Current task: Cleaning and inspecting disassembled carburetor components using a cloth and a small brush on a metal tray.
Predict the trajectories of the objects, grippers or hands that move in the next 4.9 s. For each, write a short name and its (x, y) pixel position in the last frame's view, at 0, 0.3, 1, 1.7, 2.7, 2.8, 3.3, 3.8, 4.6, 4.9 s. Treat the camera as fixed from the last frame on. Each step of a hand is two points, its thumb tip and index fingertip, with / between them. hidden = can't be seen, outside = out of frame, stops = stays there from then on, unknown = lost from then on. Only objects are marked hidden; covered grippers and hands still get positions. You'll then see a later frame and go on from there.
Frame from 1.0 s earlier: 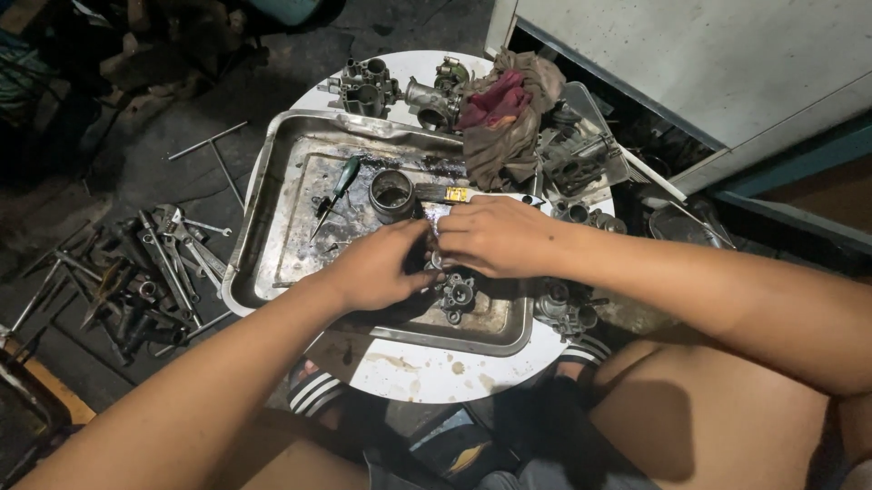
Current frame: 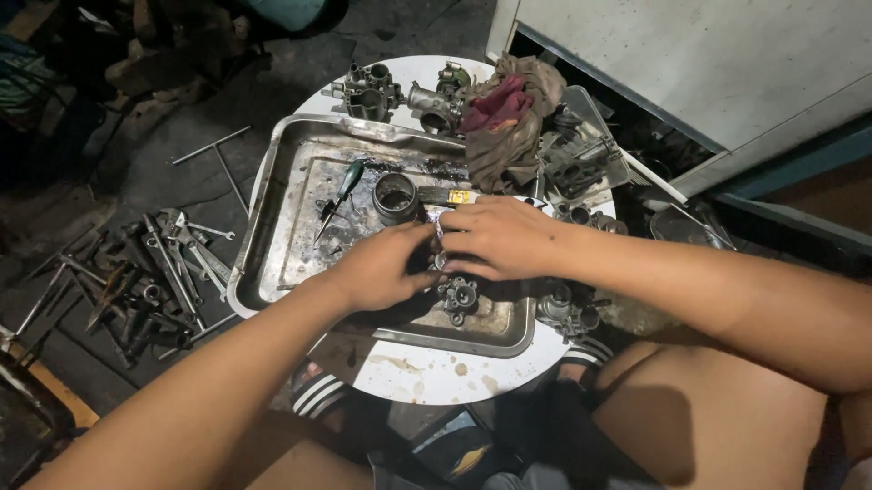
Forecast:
cylindrical metal part with a long thin rod: hidden hidden hidden (434, 251) (442, 241) (441, 243) (403, 280) (389, 275) (488, 139) (489, 132)
left hand: (436, 277)/(437, 235) (433, 277)/(434, 233) (433, 279)/(433, 234) (439, 273)/(440, 242) (441, 267)/(445, 239) (441, 267)/(446, 236) (355, 291)/(374, 256) (326, 287)/(362, 250) (442, 212)/(443, 206) (440, 211)/(436, 226)
right hand: (457, 264)/(444, 252) (448, 264)/(442, 251) (448, 263)/(444, 251) (502, 215)/(497, 193) (501, 214)/(495, 194) (497, 215)/(489, 196) (499, 216)/(492, 200) (506, 228)/(492, 209) (501, 143)/(487, 97) (504, 136)/(496, 93)

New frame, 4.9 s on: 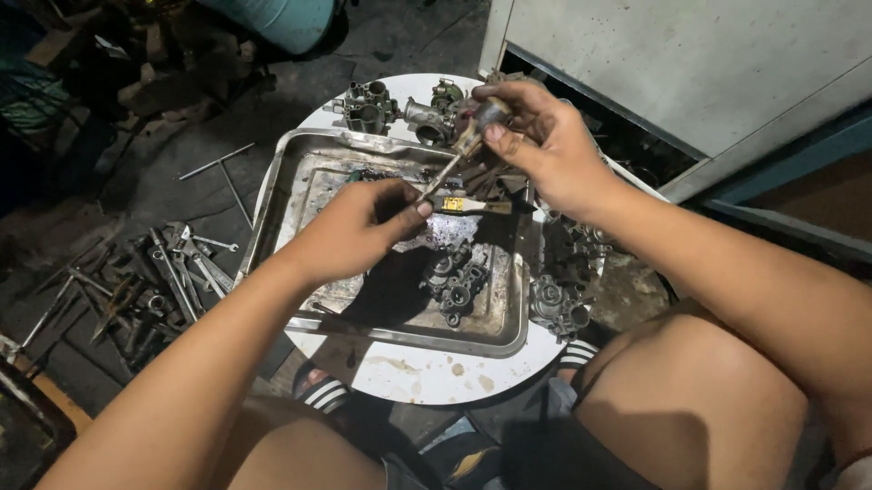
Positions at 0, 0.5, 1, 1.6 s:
cylindrical metal part with a long thin rod: (473, 135) (461, 140) (466, 140) (467, 196)
left hand: (429, 208)/(426, 223) (438, 182)/(433, 177) (438, 183)/(439, 181) (417, 222)/(434, 194)
right hand: (485, 138)/(479, 101) (465, 151)/(460, 108) (477, 147)/(483, 108) (482, 208)/(468, 181)

